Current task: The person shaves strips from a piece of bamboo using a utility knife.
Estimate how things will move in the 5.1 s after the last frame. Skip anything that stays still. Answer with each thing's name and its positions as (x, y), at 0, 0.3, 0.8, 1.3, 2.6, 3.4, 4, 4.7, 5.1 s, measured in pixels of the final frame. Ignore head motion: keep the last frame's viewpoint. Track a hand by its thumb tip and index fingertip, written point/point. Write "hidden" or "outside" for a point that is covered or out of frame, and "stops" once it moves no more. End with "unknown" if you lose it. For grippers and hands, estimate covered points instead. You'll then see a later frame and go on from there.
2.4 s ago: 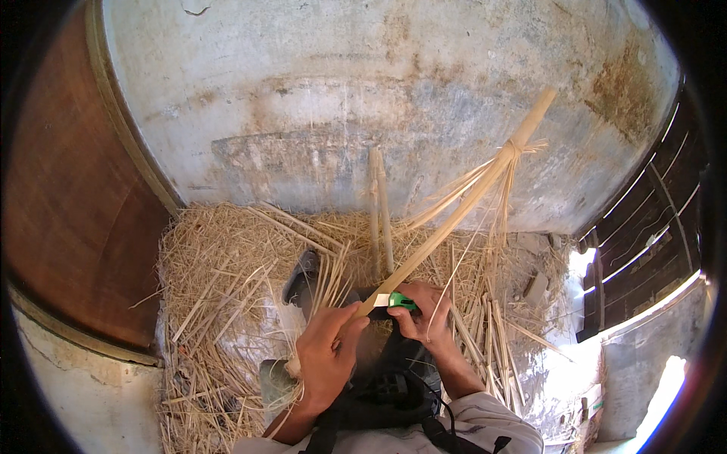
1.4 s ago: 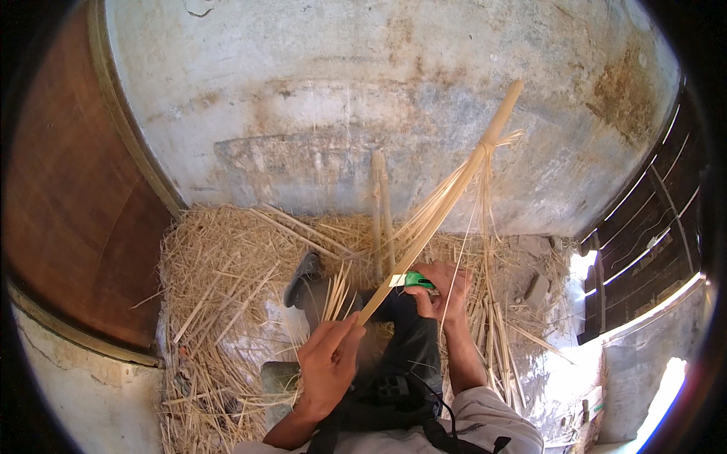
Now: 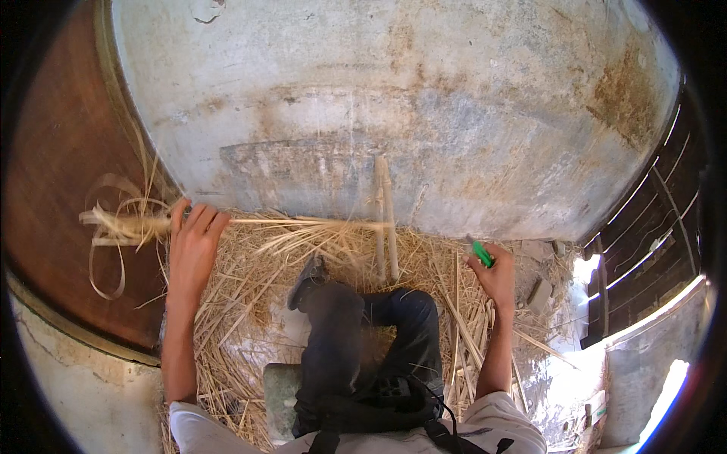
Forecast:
bamboo strip with frayed shavings: (244, 221) (273, 206) (361, 201) (437, 167) (448, 262) (430, 258) (416, 260) (395, 277) (391, 286)
green utility knife: (480, 252) (438, 244) (393, 237) (453, 192) (437, 290) (418, 295) (417, 288) (423, 264) (464, 240)
left hand: (214, 231)/(220, 219) (260, 208)/(270, 197) (339, 201)/(368, 184) (414, 234)/(398, 173) (387, 318)/(390, 284) (380, 320)/(378, 301) (370, 327)/(368, 308) (358, 334)/(356, 319) (350, 342)/(347, 326)
right hand: (470, 258)/(478, 255) (416, 245)/(417, 232) (359, 247)/(358, 238) (416, 191)/(411, 184) (416, 298)/(430, 276) (404, 300)/(417, 283) (404, 293)/(417, 275) (415, 269)/(423, 253) (451, 243)/(453, 236)

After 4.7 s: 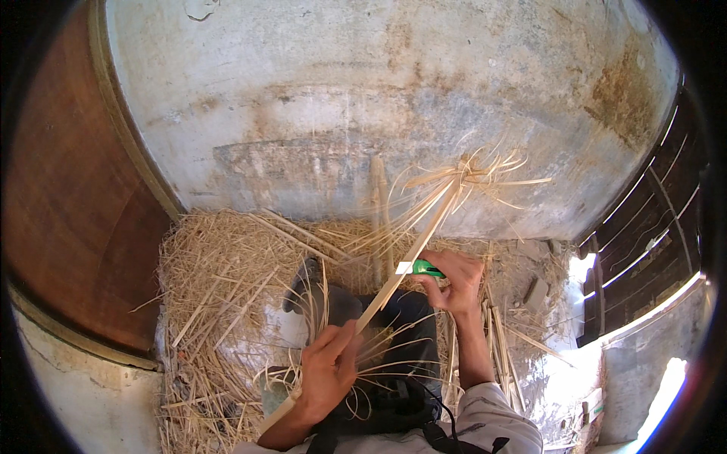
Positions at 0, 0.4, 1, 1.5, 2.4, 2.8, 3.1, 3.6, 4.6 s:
bamboo strip with frayed shavings: (394, 281) (390, 290) (403, 266) (393, 279) (391, 285) (377, 296) (378, 289) (344, 260) (401, 275)
green utility knife: (423, 268) (463, 243) (410, 291) (401, 292) (419, 283) (490, 259) (480, 247) (443, 288) (442, 273)
left hand: (357, 339)/(355, 325) (349, 347)/(346, 331) (352, 316)/(350, 302) (357, 312)/(356, 300) (353, 323)/(359, 300) (331, 329)/(338, 317) (327, 319)/(330, 311) (330, 312)/(326, 290) (360, 320)/(359, 301)
right hand: (414, 273)/(423, 256) (450, 245)/(452, 238) (400, 299)/(411, 282) (388, 298)/(400, 282) (421, 281)/(430, 270) (480, 247)/(482, 247) (472, 247)/(468, 246) (435, 290)/(435, 286) (404, 277)/(402, 271)

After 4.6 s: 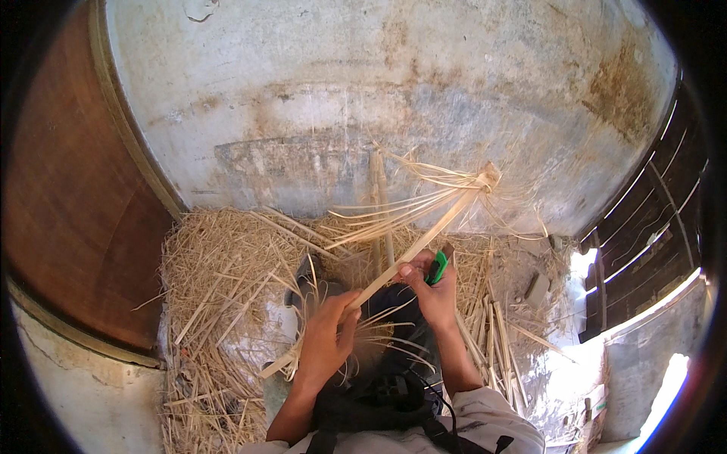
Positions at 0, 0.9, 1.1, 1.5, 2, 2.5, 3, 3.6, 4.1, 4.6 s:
bamboo strip with frayed shavings: (398, 267) (377, 272) (384, 272) (387, 278) (379, 279) (366, 276) (356, 284) (331, 282) (335, 278) (358, 268)
green utility knife: (438, 264) (417, 277) (388, 294) (392, 294) (403, 285) (448, 267) (477, 253) (453, 247) (440, 218) (415, 233)
left hand: (358, 312)/(357, 293) (344, 294)/(343, 283) (345, 296)/(346, 283) (344, 301)/(352, 284) (350, 301)/(359, 281) (330, 305)/(337, 287) (315, 313)/(321, 300) (295, 303)/(292, 295) (304, 305)/(297, 298) (334, 301)/(334, 300)
right hand: (401, 269)/(400, 264) (410, 281)/(417, 271) (380, 298)/(391, 284) (382, 296)/(392, 284) (391, 291)/(404, 275) (441, 264)/(446, 257) (471, 247)/(475, 240) (443, 253)/(453, 238) (435, 225)/(451, 223) (413, 244)/(421, 234)

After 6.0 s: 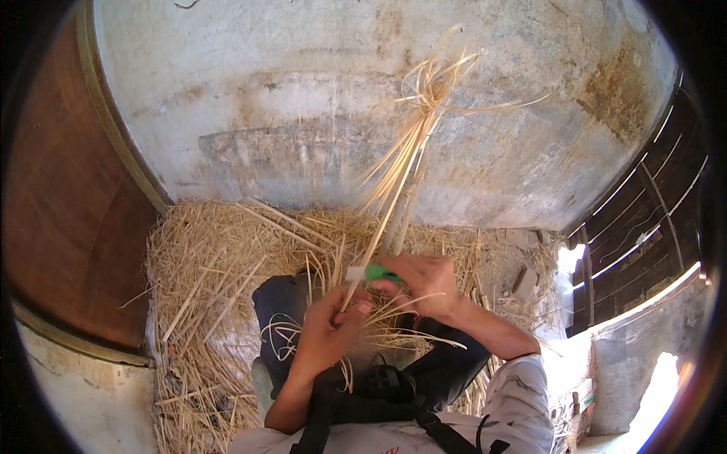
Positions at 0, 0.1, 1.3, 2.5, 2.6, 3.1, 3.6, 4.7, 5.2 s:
bamboo strip with frayed shavings: (370, 250) (369, 248) (365, 269) (384, 234) (383, 236) (376, 251) (321, 248) (353, 217) (390, 206)
green utility knife: (378, 274) (385, 259) (438, 203) (389, 264) (393, 259) (413, 224) (442, 233) (385, 140) (441, 135)
left hand: (364, 306)/(365, 296) (354, 299)/(361, 297) (339, 313)/(343, 311) (357, 297)/(353, 285) (356, 299)/(353, 287) (352, 308)/(353, 299) (297, 283)/(295, 268) (360, 257)/(366, 244) (346, 307)/(353, 296)
right hand: (377, 285)/(381, 263) (383, 269)/(389, 251) (430, 202)/(431, 195) (384, 277)/(390, 254) (387, 269)/(394, 250) (415, 225)/(421, 212) (436, 239)/(441, 225) (358, 147)/(361, 124) (408, 135)/(401, 129)

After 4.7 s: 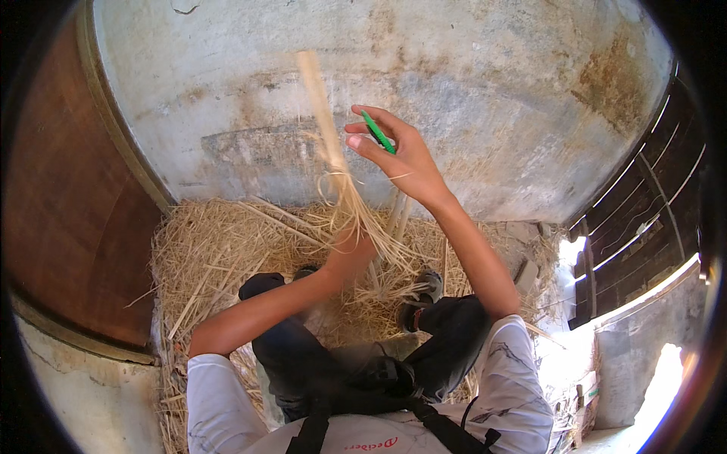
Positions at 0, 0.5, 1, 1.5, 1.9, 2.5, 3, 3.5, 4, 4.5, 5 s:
bamboo strip with frayed shavings: (352, 210) (385, 194) (387, 207) (388, 213) (391, 204) (385, 197) (363, 204) (349, 211) (335, 218) (379, 186) (386, 168)
green utility knife: (377, 132) (431, 126) (429, 187) (450, 190) (466, 194) (420, 233) (397, 265) (378, 280) (367, 271) (388, 226) (401, 204)
left hand: (359, 248)/(365, 235) (346, 295)/(353, 285) (383, 219)/(379, 206) (380, 202)/(378, 199) (384, 186)/(383, 186) (365, 272)/(422, 311) (363, 304)/(401, 308) (337, 331)/(387, 342) (324, 327)/(354, 339) (348, 337)/(352, 324) (333, 263)/(363, 281)
right hand: (351, 139)/(355, 118) (399, 127)/(393, 122) (389, 188)/(383, 178) (405, 187)/(404, 175) (414, 184)/(415, 172) (392, 223)/(387, 207) (374, 246)/(359, 245) (365, 255)/(342, 258) (377, 257)/(340, 243) (363, 246)/(361, 237) (369, 217)/(365, 202)

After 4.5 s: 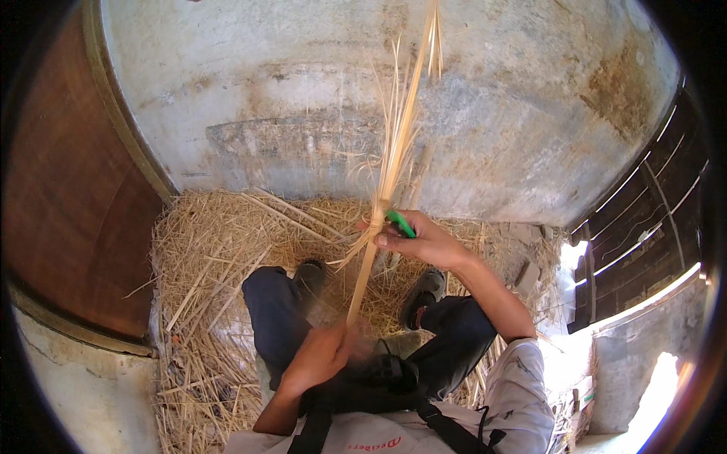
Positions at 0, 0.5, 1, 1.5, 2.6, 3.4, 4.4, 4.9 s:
bamboo strip with frayed shavings: (390, 182) (399, 163) (357, 133) (378, 130) (412, 146) (374, 131) (377, 136) (383, 140)
green utility knife: (399, 222) (412, 201) (411, 224) (403, 243) (426, 218) (388, 264) (387, 263) (394, 252)
left hand: (353, 335)/(357, 321) (342, 259)/(371, 277) (357, 251)/(354, 257) (380, 261)/(367, 255) (396, 282)/(385, 278) (404, 281)/(385, 250) (378, 270)/(367, 263) (379, 275)/(367, 270)
right hand: (373, 242)/(370, 233) (381, 213)/(376, 197) (400, 237)/(399, 215) (391, 260)/(389, 232) (410, 228)/(413, 209) (387, 275)/(384, 247) (387, 275)/(387, 247) (393, 259)/(397, 236)

